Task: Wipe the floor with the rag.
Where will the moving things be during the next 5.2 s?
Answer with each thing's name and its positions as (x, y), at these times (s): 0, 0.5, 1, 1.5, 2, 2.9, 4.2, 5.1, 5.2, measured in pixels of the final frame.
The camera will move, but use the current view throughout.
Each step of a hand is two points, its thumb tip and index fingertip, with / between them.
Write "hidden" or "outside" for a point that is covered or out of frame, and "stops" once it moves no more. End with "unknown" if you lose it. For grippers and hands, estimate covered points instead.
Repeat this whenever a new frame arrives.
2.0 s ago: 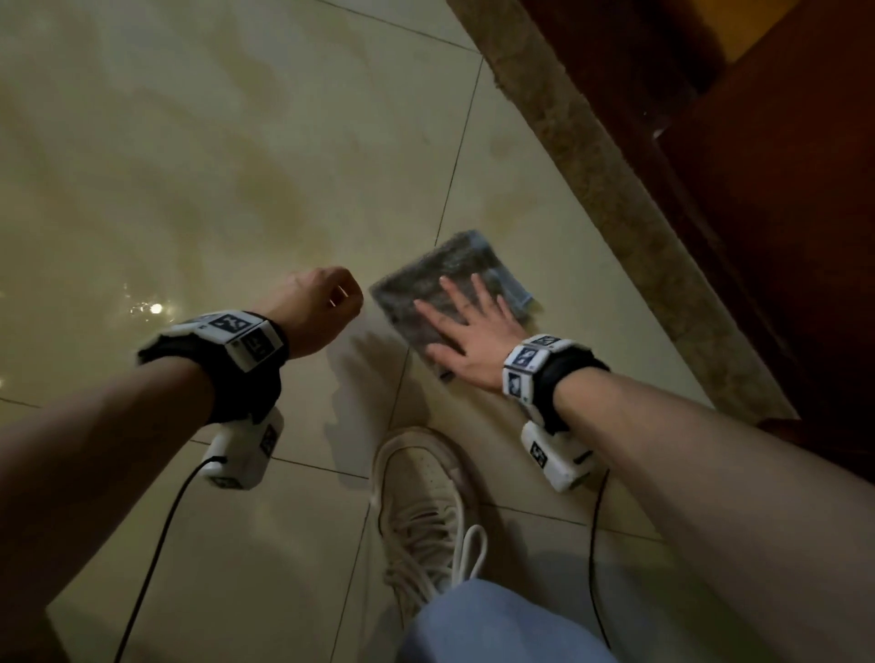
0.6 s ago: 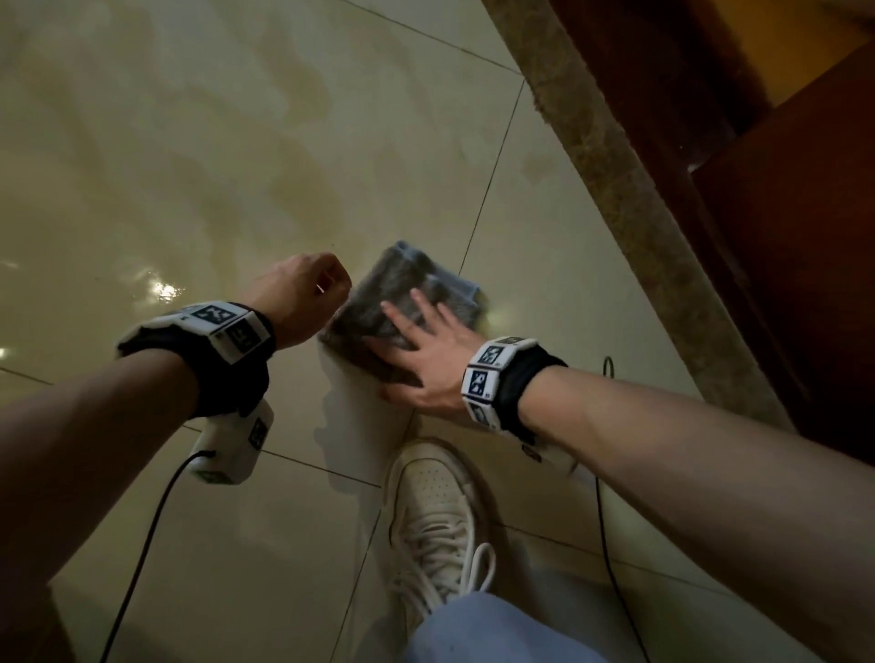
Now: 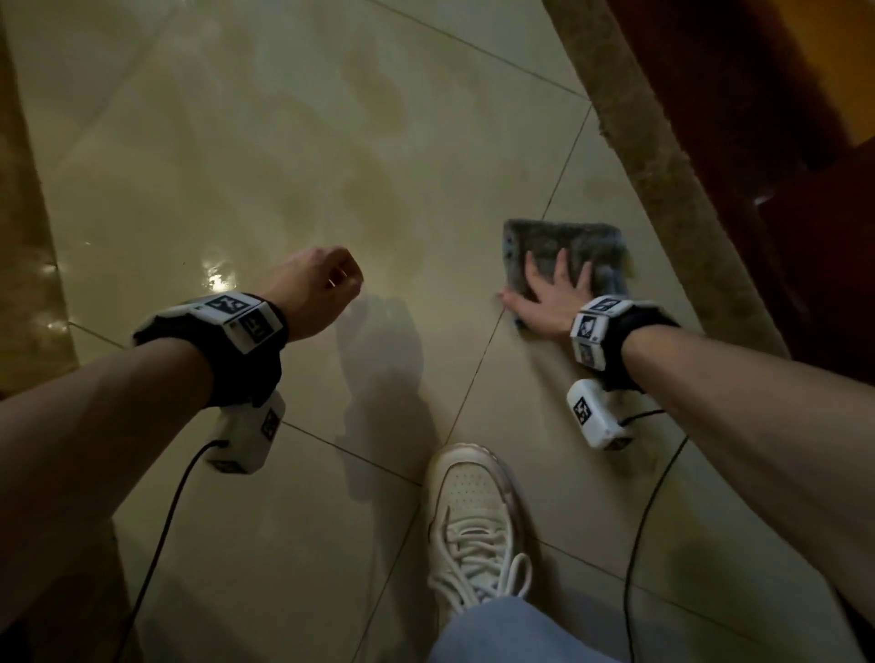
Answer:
folded gray rag: (565, 271) (409, 316) (347, 306) (391, 279) (245, 351) (208, 369) (205, 256) (128, 272) (80, 340)
left hand: (355, 275)/(359, 279) (321, 288)/(326, 292) (238, 300)/(247, 303) (204, 322)/(210, 326) (159, 333)/(164, 338) (129, 354)/(136, 356) (62, 398)/(72, 400) (21, 409)/(35, 409) (24, 408)/(35, 409)
right hand: (495, 294)/(527, 257) (399, 367)/(386, 325) (309, 395)/(309, 323) (364, 323)/(364, 282) (237, 446)/(220, 384) (198, 469)/(181, 409) (167, 311)/(185, 264) (78, 349)/(97, 295) (78, 436)/(62, 385)

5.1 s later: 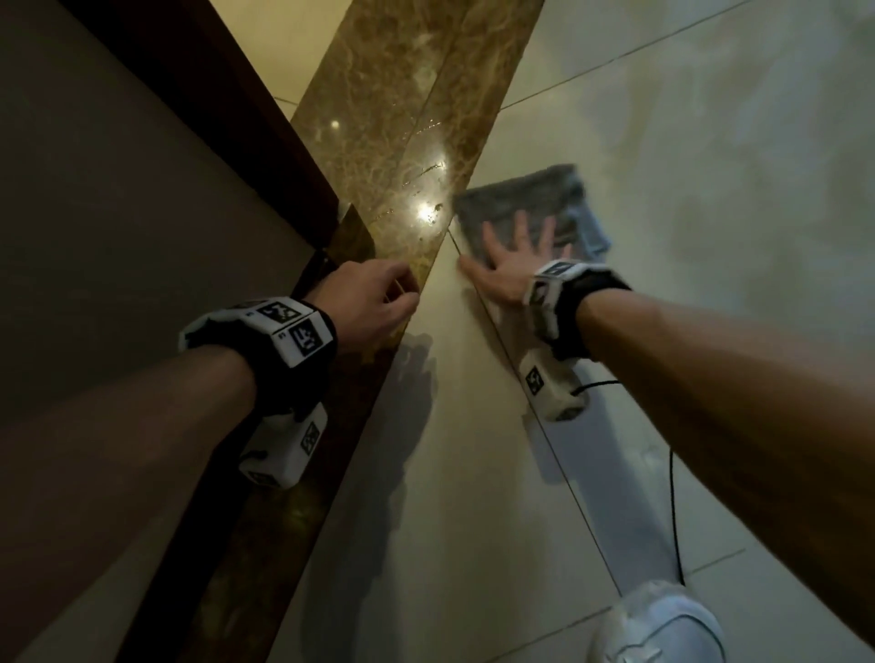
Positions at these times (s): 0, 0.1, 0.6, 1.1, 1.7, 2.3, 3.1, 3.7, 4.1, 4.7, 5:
folded gray rag: (529, 227) (459, 254) (656, 305) (707, 438) (786, 363) (785, 357) outside outside outside outside outside
left hand: (420, 291)/(417, 292) (422, 291)/(417, 293) (495, 295)/(485, 296) (657, 340)/(649, 340) (723, 199)/(695, 207) outside outside outside outside/(873, 295) (861, 274)/(847, 273) (862, 261)/(845, 263)
right hand: (456, 262)/(483, 224) (411, 326)/(415, 274) (607, 347)/(614, 300) (684, 490)/(665, 436) (748, 437)/(734, 367) (742, 423)/(738, 359) outside outside outside outside outside

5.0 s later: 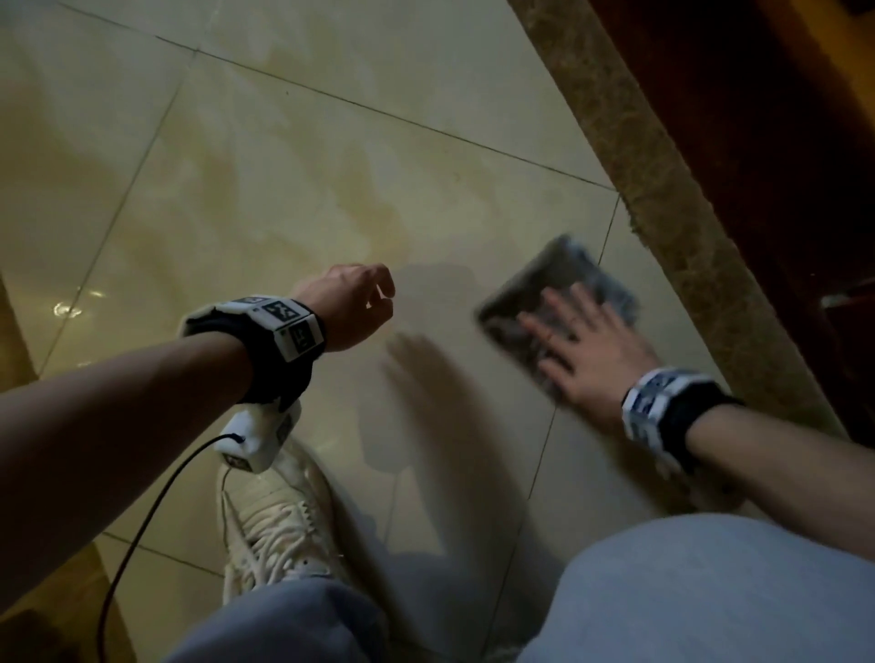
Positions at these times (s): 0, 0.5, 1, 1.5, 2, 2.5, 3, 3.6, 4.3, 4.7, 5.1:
folded gray rag: (556, 314) (448, 337) (545, 250) (552, 224) (431, 321) (410, 286) (514, 216) (473, 212) (434, 218) (345, 253) (436, 190)
left hand: (391, 296)/(393, 292) (382, 296)/(386, 293) (343, 300)/(348, 295) (348, 297)/(352, 290) (337, 289)/(340, 281) (303, 290)/(311, 283) (279, 311)/(286, 302) (272, 313)/(280, 304) (263, 310)/(269, 301) (245, 308)/(254, 299) (240, 301)/(247, 293)
right hand: (544, 355)/(532, 309) (445, 398)/(420, 351) (496, 283)/(508, 234) (518, 265)/(522, 215) (451, 382)/(423, 342) (399, 357)/(375, 307) (480, 257)/(483, 208) (458, 258)/(452, 214) (432, 270)/(416, 226) (351, 329)/(317, 278) (416, 240)/(415, 190)

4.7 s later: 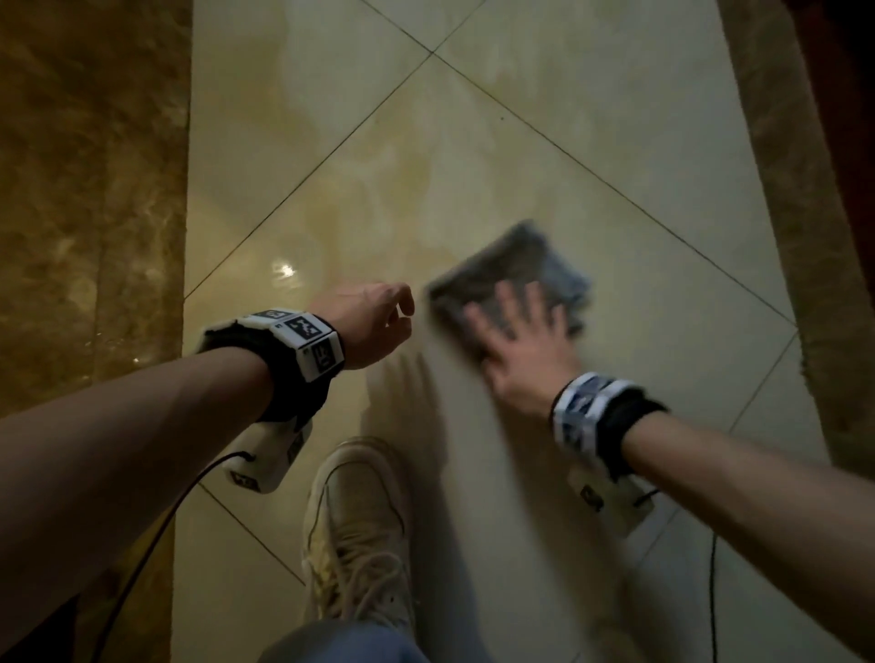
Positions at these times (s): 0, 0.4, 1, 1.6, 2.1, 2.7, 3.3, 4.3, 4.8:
folded gray rag: (509, 291) (616, 263) (448, 290) (396, 291) (374, 293) (232, 303) (408, 310) (263, 254) (477, 285)
left hand: (409, 313)/(413, 305) (407, 305)/(409, 297) (392, 297)/(397, 292) (355, 302)/(357, 290) (421, 344)/(423, 294) (296, 321)/(257, 275) (443, 367)/(452, 321) (311, 272)/(289, 233) (521, 361)/(517, 309)
right hand: (484, 365)/(471, 304) (576, 301)/(590, 253) (444, 356)/(420, 306) (390, 369)/(360, 317) (459, 296)/(420, 271) (368, 304)/(335, 274) (441, 282)/(406, 243) (457, 255)/(435, 221) (506, 244)/(489, 205)

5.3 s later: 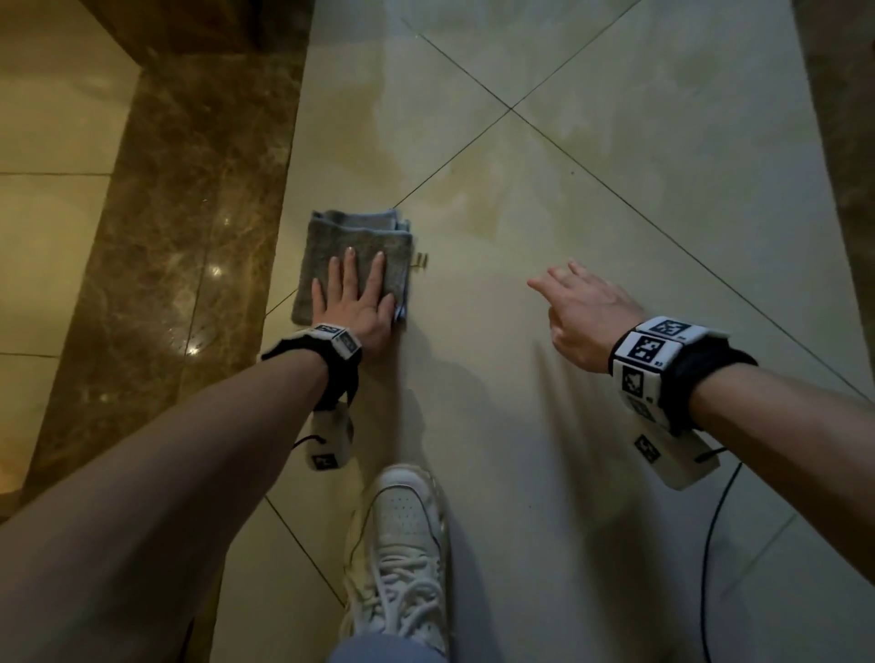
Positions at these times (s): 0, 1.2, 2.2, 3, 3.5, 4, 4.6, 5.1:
folded gray rag: (355, 268) (522, 289) (566, 320) (656, 364) (649, 344) (619, 316) (645, 277) (643, 226)
left hand: (395, 296)/(380, 253) (572, 352)/(565, 305) (564, 390)/(585, 349) (679, 469)/(672, 411) (651, 390)/(673, 337) (629, 396)/(641, 328) (653, 375)/(675, 314) (642, 306)/(667, 256)
right hand: (556, 311)/(533, 273) (582, 302)/(570, 265) (635, 308)/(627, 264) (706, 328)/(694, 292) (715, 331)/(708, 285) (682, 332)/(667, 291) (720, 264)/(707, 237) (820, 237)/(801, 232)

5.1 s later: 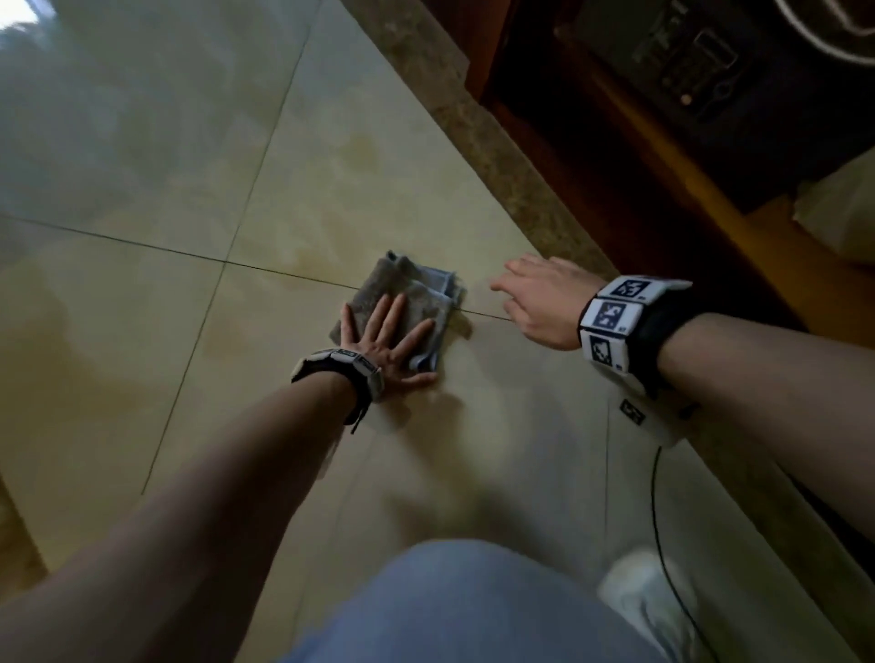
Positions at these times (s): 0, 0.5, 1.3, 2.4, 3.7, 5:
folded gray rag: (399, 312) (436, 309) (514, 338) (533, 275) (300, 279) (345, 222)
left hand: (437, 376)/(431, 320) (462, 391)/(465, 325) (501, 408)/(529, 358) (557, 351)/(555, 296) (379, 303)/(334, 272) (412, 235)/(370, 214)
right hand: (505, 298)/(494, 287) (517, 275)/(513, 271) (560, 278)/(572, 290) (587, 285)/(593, 303) (372, 267)/(392, 277) (455, 264)/(470, 279)

